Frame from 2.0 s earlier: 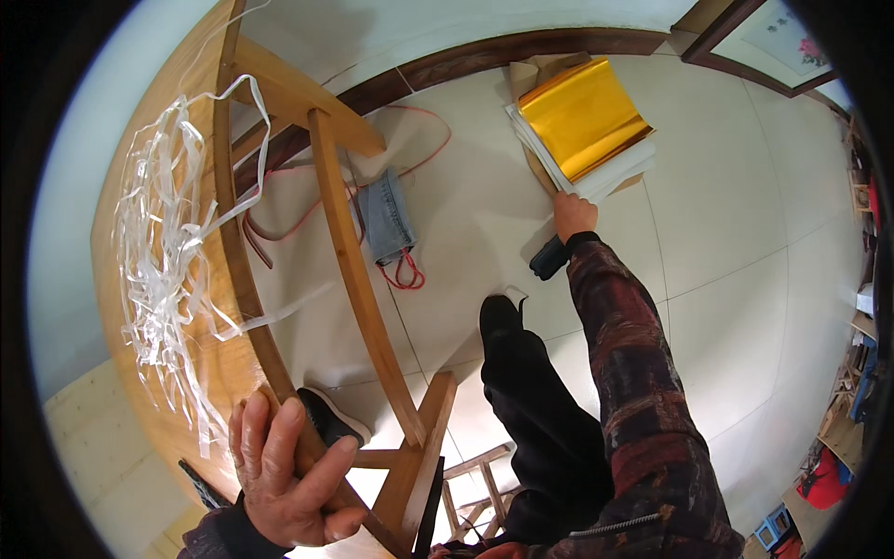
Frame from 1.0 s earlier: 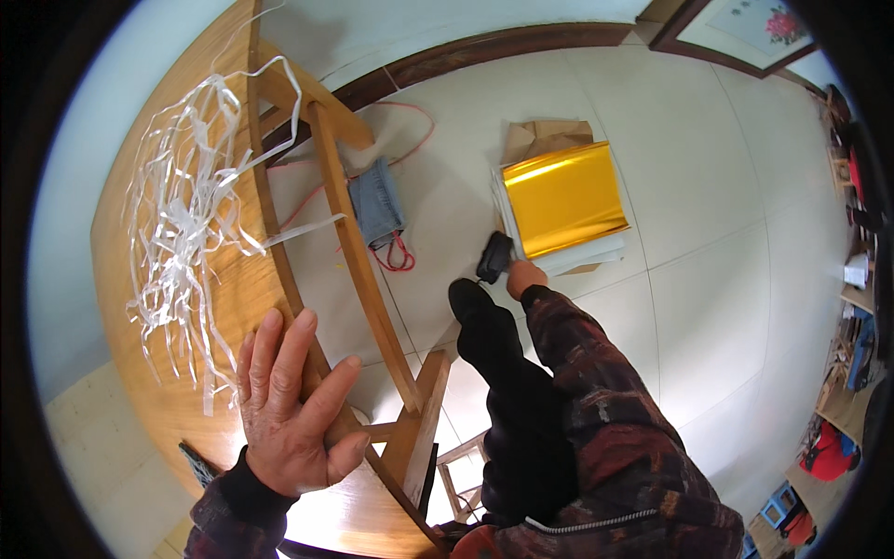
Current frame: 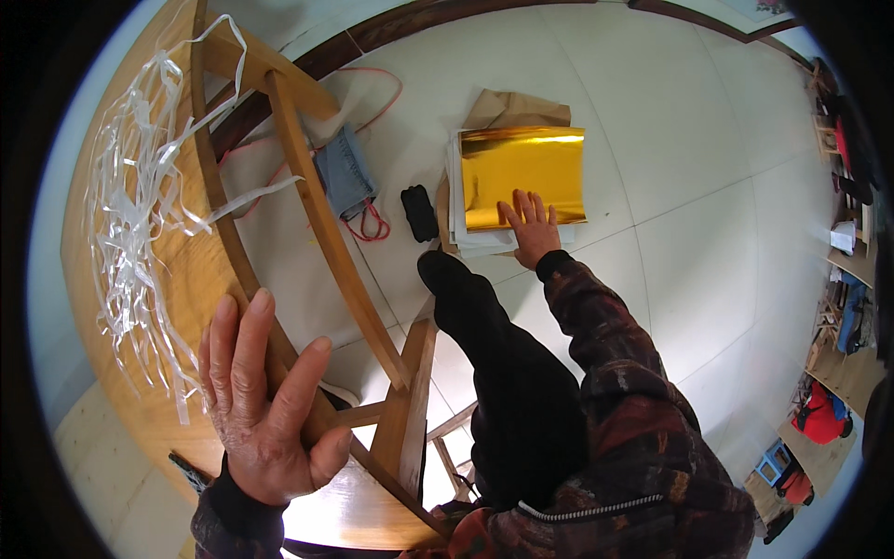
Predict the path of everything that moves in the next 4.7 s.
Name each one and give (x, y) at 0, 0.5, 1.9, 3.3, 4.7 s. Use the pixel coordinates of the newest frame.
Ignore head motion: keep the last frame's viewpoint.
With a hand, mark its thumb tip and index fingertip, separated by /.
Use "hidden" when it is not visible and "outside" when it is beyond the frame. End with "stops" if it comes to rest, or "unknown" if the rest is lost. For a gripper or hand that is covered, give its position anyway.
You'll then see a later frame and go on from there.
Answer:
single gold foil sheet with white back: (522, 176) (522, 176) (525, 178) outside (189, 430)
gray knitted cloth: (189, 471) (189, 471) (189, 471) (189, 471) (227, 454)
right hand: (524, 240)/(508, 203) (507, 234)/(498, 211) (527, 218)/(516, 195) unknown

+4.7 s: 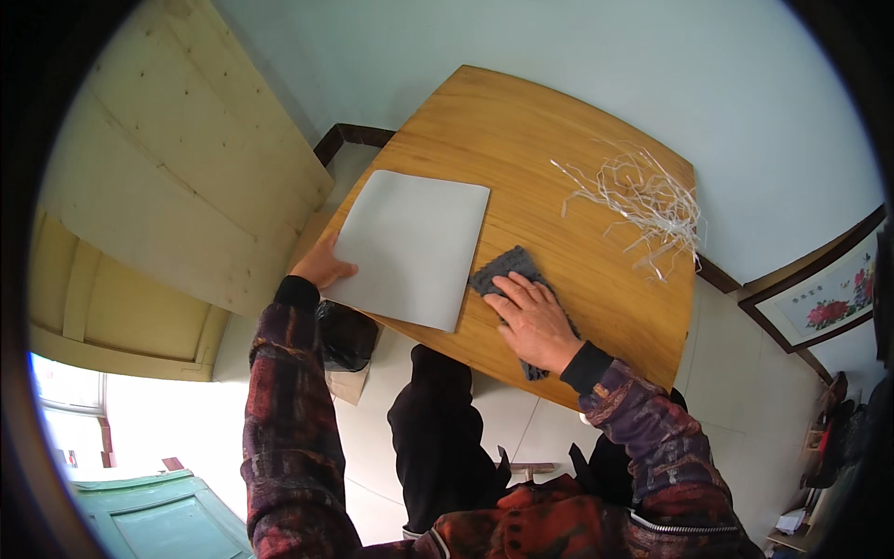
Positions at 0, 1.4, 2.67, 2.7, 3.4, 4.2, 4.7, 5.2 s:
single gold foil sheet with white back: (412, 247) (428, 273) stops
gray knitted cloth: (517, 293) (583, 271) (620, 270) stops
left hand: (355, 269)/(347, 242) (440, 337)/(437, 321) (617, 428)/(636, 400) (615, 430)/(634, 402) (608, 449)/(623, 426) (606, 453)/(622, 433) (607, 449)/(625, 430) (612, 448)/(628, 430)
right hand: (503, 326)/(493, 296) (585, 309)/(582, 285) (628, 412)/(627, 411) (627, 408)/(627, 406) (619, 380)/(621, 365) (607, 378)/(611, 356) (601, 391)/(601, 379) (610, 395)/(624, 374)

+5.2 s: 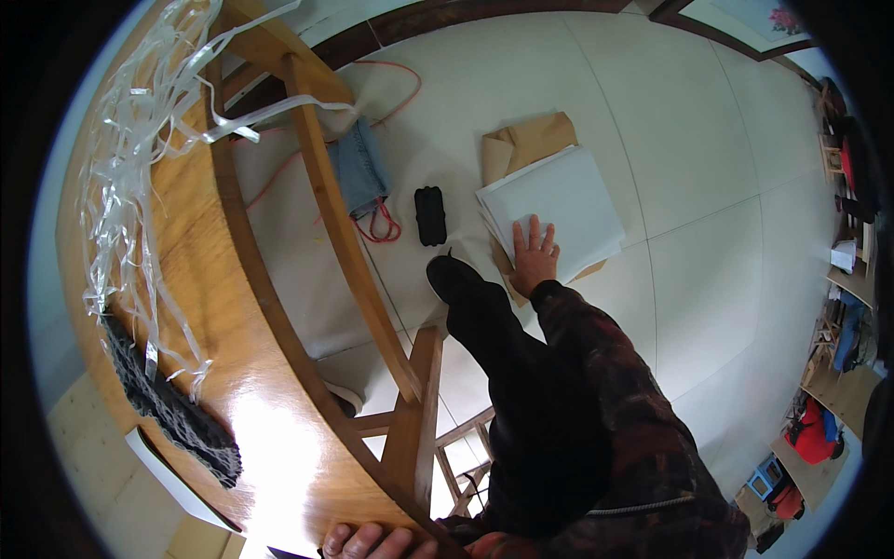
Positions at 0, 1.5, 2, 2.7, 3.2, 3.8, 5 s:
stack of gold foil sheets with white backs: (553, 214) (555, 207) (555, 207) (555, 207) (555, 207) (558, 203) (576, 199)
right hand: (518, 267)/(518, 226) (511, 245)/(521, 213) (511, 233)/(509, 201) (515, 238)/(501, 219) (513, 237)/(518, 233) (511, 228)/(517, 223) (551, 224)/(553, 223)

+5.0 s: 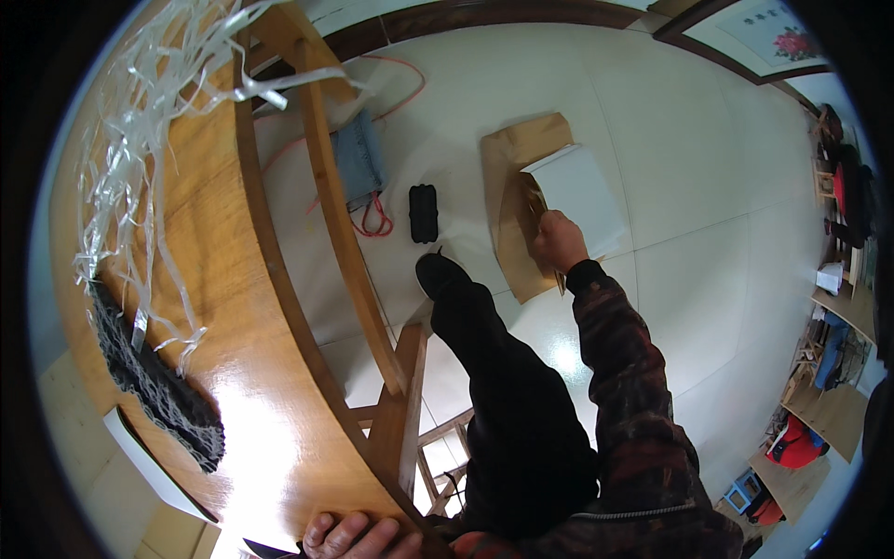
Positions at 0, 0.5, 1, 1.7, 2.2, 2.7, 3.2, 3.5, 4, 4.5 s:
stack of gold foil sheets with white backs: (570, 204) (603, 258) (599, 403) (582, 237) (554, 214) (548, 211) (567, 221) (657, 229) outside outside
left hand: (410, 549)/(412, 534) (599, 474)/(591, 406) (557, 337)/(523, 292) (511, 425)/(535, 349) (414, 498)/(398, 467) (401, 502)/(395, 472) (411, 494)/(410, 469) (427, 476)/(432, 445) outside (308, 540)/(296, 506)
right hand: (541, 229)/(544, 229) (591, 268)/(594, 266) (590, 313)/(587, 312) (562, 289)/(559, 288) (565, 239)/(561, 245) (553, 243)/(551, 237) (573, 259)/(570, 249) (648, 271)/(650, 253) (697, 477)/(702, 432) (441, 519)/(410, 506)

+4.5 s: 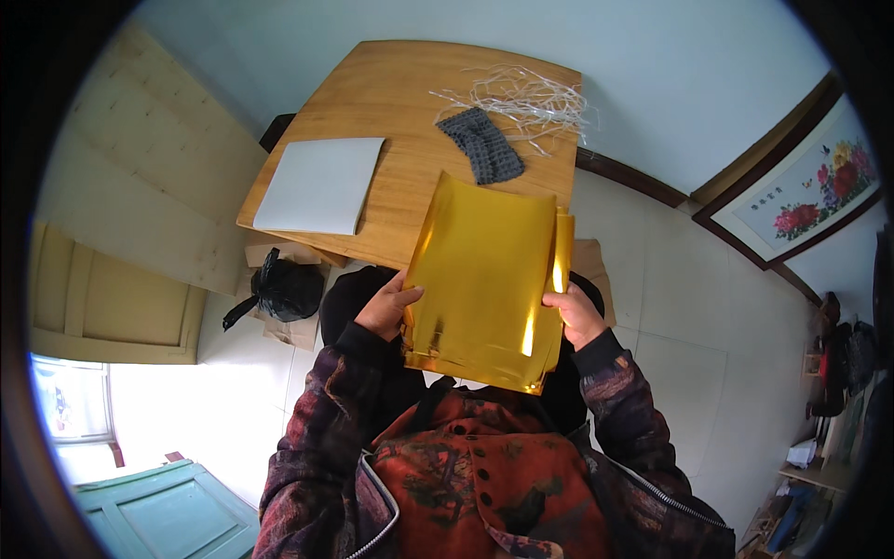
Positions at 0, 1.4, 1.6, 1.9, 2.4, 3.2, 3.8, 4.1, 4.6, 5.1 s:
stack of gold foil sheets with white backs: (486, 282) (496, 226) (500, 147) (466, 204) (478, 192) (482, 184) (478, 176) (464, 167) (481, 297) (468, 273)
left hand: (424, 288)/(432, 271) (432, 270)/(434, 265) (415, 211)/(417, 207) (431, 223)/(427, 200) (420, 200)/(416, 177) (433, 193)/(426, 173) (436, 193)/(436, 185) (429, 200)/(426, 185) (428, 300)/(440, 281) (435, 297)/(436, 285)
right hand: (542, 297)/(530, 282) (551, 255)/(550, 256) (565, 203)/(562, 195) (539, 229)/(539, 207) (556, 201)/(547, 199) (530, 207)/(529, 204) (524, 209)/(523, 215) (529, 199)/(535, 202) (536, 302)/(520, 290) (506, 248)/(511, 228)

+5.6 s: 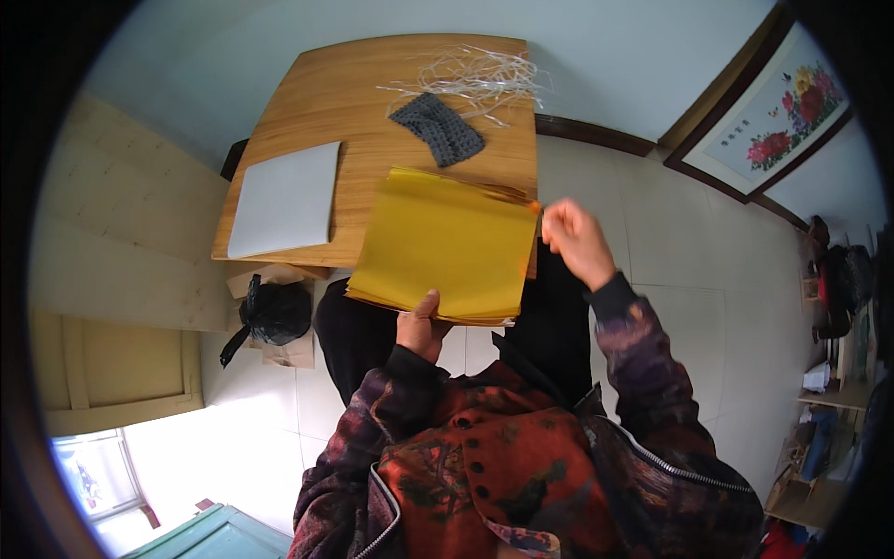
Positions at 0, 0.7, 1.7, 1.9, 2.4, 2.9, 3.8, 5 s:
stack of gold foil sheets with white backs: (444, 246) (453, 261) (424, 246) (424, 172) (470, 204) (404, 176) (444, 170) (449, 178)
left hand: (431, 291)/(436, 282) (352, 308)/(386, 290) (396, 286)/(401, 274) (379, 239)/(383, 228) (385, 212)/(394, 197) (382, 195)/(377, 182) (392, 203)/(379, 192) (384, 209)/(381, 199)
right hand: (539, 219)/(540, 219) (511, 283)/(499, 279) (506, 277)/(512, 273) (514, 228)/(521, 226) (505, 208)/(511, 196) (494, 194)/(495, 171) (497, 195)/(505, 176) (507, 184)/(513, 168)

